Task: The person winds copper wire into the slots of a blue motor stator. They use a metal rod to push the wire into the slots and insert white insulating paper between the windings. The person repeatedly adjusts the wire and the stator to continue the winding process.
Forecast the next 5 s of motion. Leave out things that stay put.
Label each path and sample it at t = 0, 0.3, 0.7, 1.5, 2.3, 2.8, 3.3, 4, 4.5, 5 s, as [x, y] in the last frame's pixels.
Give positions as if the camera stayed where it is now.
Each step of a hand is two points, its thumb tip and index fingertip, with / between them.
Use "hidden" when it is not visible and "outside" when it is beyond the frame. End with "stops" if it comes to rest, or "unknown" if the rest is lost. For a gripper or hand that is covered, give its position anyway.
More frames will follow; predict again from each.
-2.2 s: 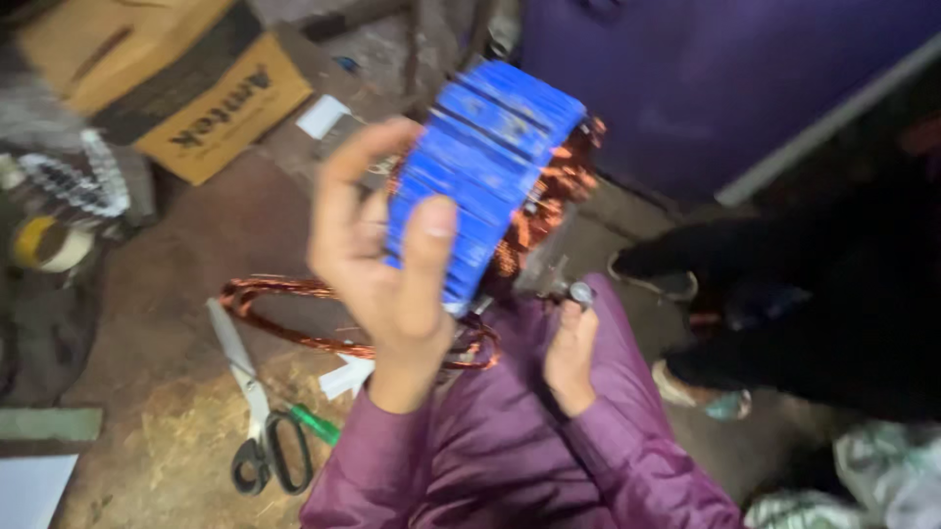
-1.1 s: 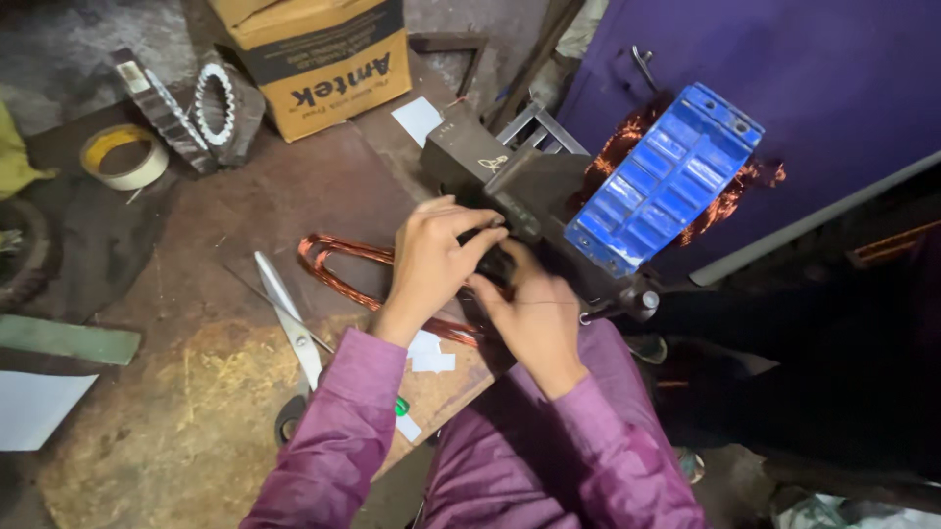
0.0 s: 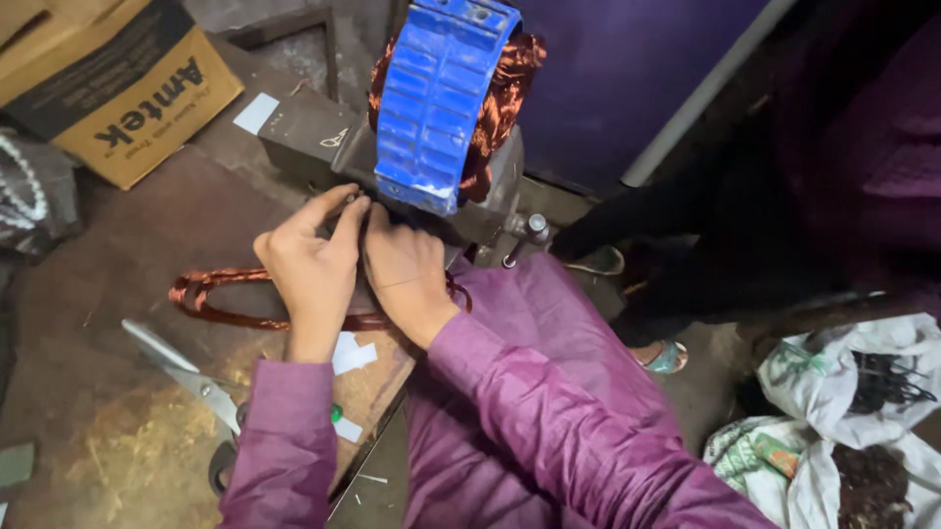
blue motor stator: [445, 103] [445, 103] [445, 103] [482, 127] [466, 141] [456, 119] [478, 116] [480, 130] [479, 122] [437, 125]
copper wire coil: [279, 298] [372, 290] [364, 291] stops
green-handled screwdriver: [332, 411] [332, 411] [452, 336] [664, 203] [673, 192] [619, 178] [678, 237] [649, 274] [619, 232] [680, 317]
left hand: [364, 192]/[351, 179] [280, 294]/[245, 280] [303, 407]/[265, 402] [495, 237]/[453, 147] [486, 244]/[448, 147] [494, 207]/[431, 145] [502, 237]/[441, 150] [492, 247]/[435, 161] [502, 238]/[417, 166] [472, 245]/[394, 165]
right hand: [371, 233]/[377, 214] [459, 329]/[459, 311] [324, 405]/[316, 376] [735, 254]/[716, 217] [747, 235]/[713, 191] [656, 217]/[640, 183] [730, 279]/[721, 243] [723, 323]/[701, 289] [672, 258]/[657, 228] [738, 348]/[713, 314]

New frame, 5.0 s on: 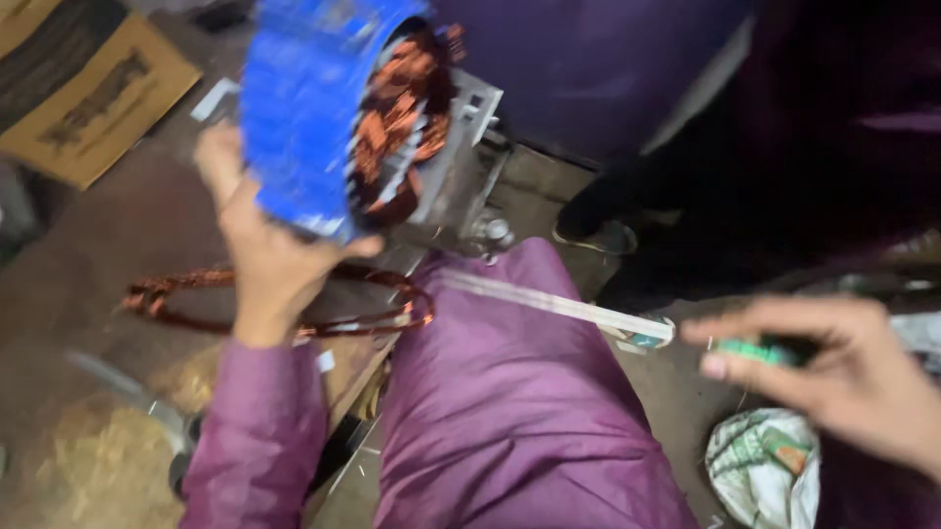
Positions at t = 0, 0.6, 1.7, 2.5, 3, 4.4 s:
blue motor stator: [346, 115] [422, 114] stops
copper wire coil: [279, 300] [227, 312] [212, 384] [579, 439] [564, 436] [534, 416]
green-handled screwdriver: [647, 328] [271, 371] stops
left hand: [401, 245]/[319, 156] [205, 374]/[150, 335] [141, 239]/[115, 219] [462, 448]/[452, 463] [375, 468]/[390, 491] [443, 397]/[419, 449]
right hand: [705, 369]/[682, 327] [358, 338]/[365, 323] outside/[364, 492] [764, 413]/[760, 459] [678, 362]/[699, 427] [633, 450]/[628, 409]

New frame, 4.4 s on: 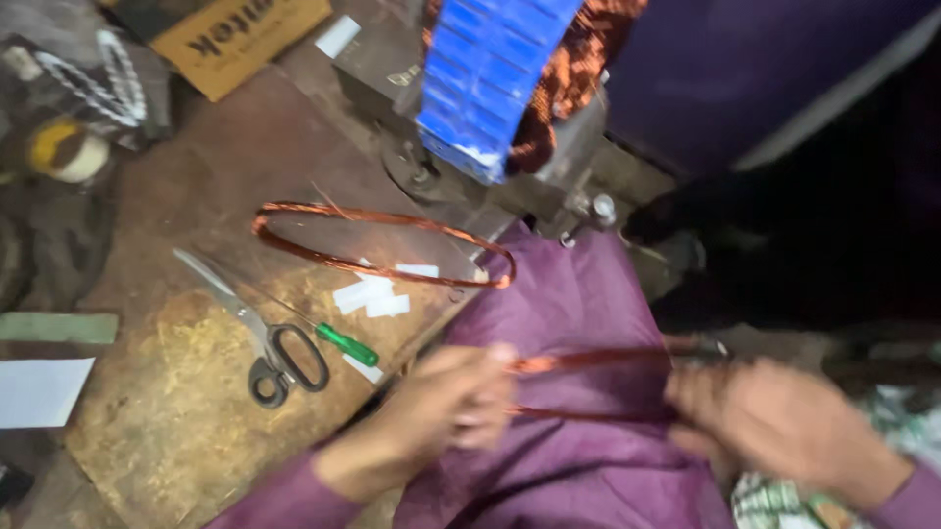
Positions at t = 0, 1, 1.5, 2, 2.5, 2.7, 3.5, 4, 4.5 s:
blue motor stator: [507, 73] [507, 73] [506, 57] [527, 50] [517, 61] [530, 47] [542, 37] stops
copper wire coil: [588, 385] [610, 415] [592, 111] [593, 148] [591, 149] [597, 160] [643, 176] stops
white insulating paper strip: hidden hidden hidden hidden hidden hidden hidden [471, 322] [587, 310]
left hand: [496, 355]/[467, 404] [754, 226]/[820, 177] outside [487, 41]/outside [471, 47]/outside [481, 66]/[513, 7] [302, 259]/[295, 255] [480, 330]/[476, 320] [570, 307]/[554, 274]
right hand: [680, 435]/[677, 393] [586, 467]/[559, 433] [599, 132]/[608, 114] [608, 92]/[618, 76] [615, 86]/[634, 69] [604, 86]/[625, 75] [433, 356]/[405, 306] [484, 334]/[480, 305] [591, 316]/[595, 298]

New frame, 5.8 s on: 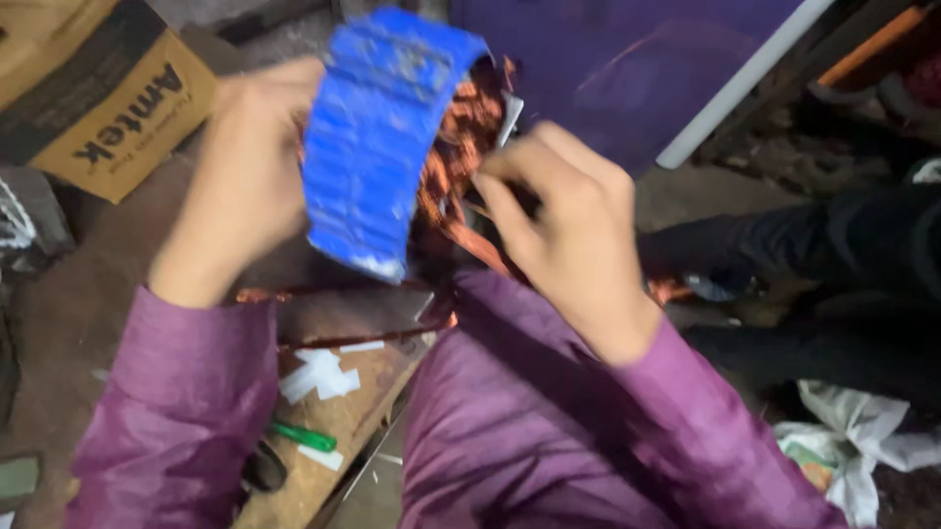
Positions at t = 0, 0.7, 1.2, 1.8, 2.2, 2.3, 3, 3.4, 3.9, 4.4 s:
blue motor stator: [400, 144] [390, 142] [388, 147] [350, 141] [397, 135] [382, 143] [397, 142] [389, 132] stops
copper wire coil: [485, 242] [470, 236] [472, 237] [477, 248] [508, 223] [543, 234] [511, 221] [509, 197] [506, 114] [506, 114]
left hand: [368, 134]/[372, 105] [362, 131]/[361, 112] [367, 129]/[370, 106] [340, 132]/[331, 132] [334, 142]/[336, 116] [334, 163]/[348, 144] [329, 182]/[351, 166] [335, 188]/[346, 165] [310, 258]/[275, 191] [384, 412]/[375, 390]
right hand: [480, 179]/[489, 169] [457, 169]/[473, 154] [466, 167]/[476, 160] [456, 153]/[513, 165] [546, 310]/[574, 241] [595, 330]/[584, 254] [466, 216]/[468, 198] [462, 198]/[467, 191] [364, 409]/[346, 379] [402, 409]/[388, 391]

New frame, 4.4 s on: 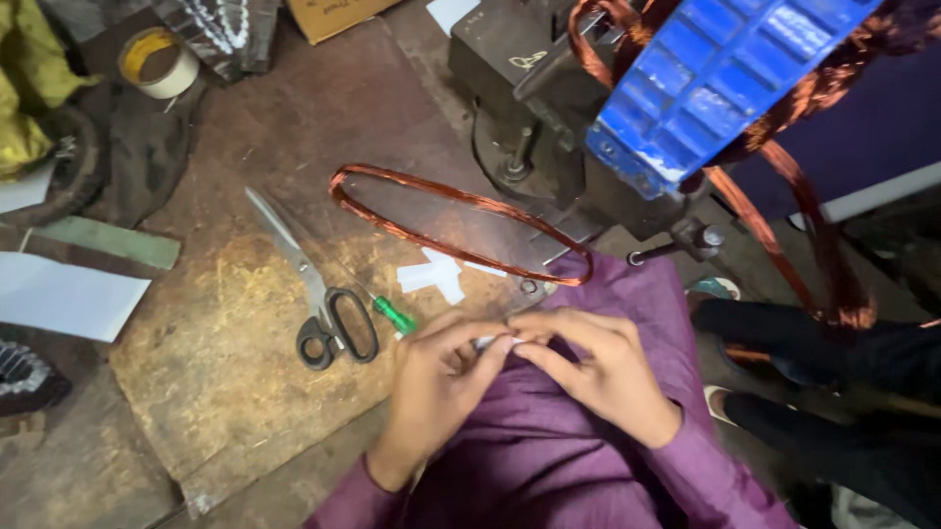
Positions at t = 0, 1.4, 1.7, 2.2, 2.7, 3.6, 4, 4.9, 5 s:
blue motor stator: [735, 73] [662, 95] [660, 95] [668, 58] [671, 94] [574, 69] [571, 59] [563, 37] [568, 44]
copper wire coil: [787, 228] [787, 228] [787, 228] [787, 228] [787, 228] [837, 321] [797, 333] [778, 307] [775, 312]
white insulating paper strip: [497, 341] [739, 170] [730, 153] hidden hidden hidden hidden hidden hidden
left hand: [505, 347]/[504, 324] [620, 167]/[611, 95] [597, 169]/[608, 113] [605, 152]/[609, 79] [624, 180]/[603, 107] [598, 36]/[591, 13] [572, 33]/[566, 15] [563, 37]/[567, 11] [557, 47]/[563, 21]
right hand: [523, 351]/[518, 330] [735, 168]/[747, 163] [737, 157]/[751, 153] [733, 153]/[742, 141] [720, 210]/[722, 170] outside/[759, 524] [754, 494]/[711, 506] [694, 466]/[712, 478] [695, 470]/[704, 478]

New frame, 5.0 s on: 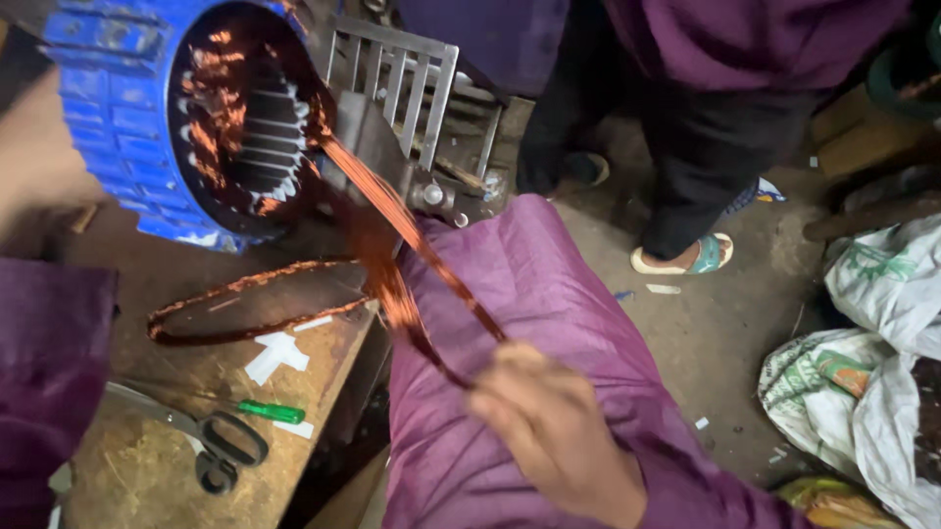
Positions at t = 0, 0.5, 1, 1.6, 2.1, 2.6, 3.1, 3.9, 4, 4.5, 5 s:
blue motor stator: [188, 118] [213, 108] [188, 128] [210, 135] [208, 131] [243, 120] [243, 120] [240, 128] [230, 122] [221, 120] [214, 115]
copper wire coil: [400, 257] [406, 265] [385, 273] [389, 224] [401, 207] [379, 230] [268, 235] [306, 227] [297, 231] [310, 229] [297, 227]
left hand: [185, 124]/[180, 99] [198, 165]/[196, 137] [178, 160]/[167, 116] [202, 146]/[210, 113] [207, 143]/[210, 129] [410, 349]/[419, 281] [227, 313]/[305, 246] [172, 123]/[164, 93] [168, 135]/[162, 96] [192, 115]/[180, 98] [195, 114]/[180, 86]
right hand: [462, 413]/[484, 411] [498, 206]/[445, 205] [524, 282]/[505, 281] [491, 323]/[479, 318] [529, 289]/[508, 284] [521, 305]/[499, 303] [417, 160]/[390, 148] [291, 154]/[335, 119] [299, 150]/[336, 119] [292, 132]/[283, 115] [301, 122]/[290, 106]

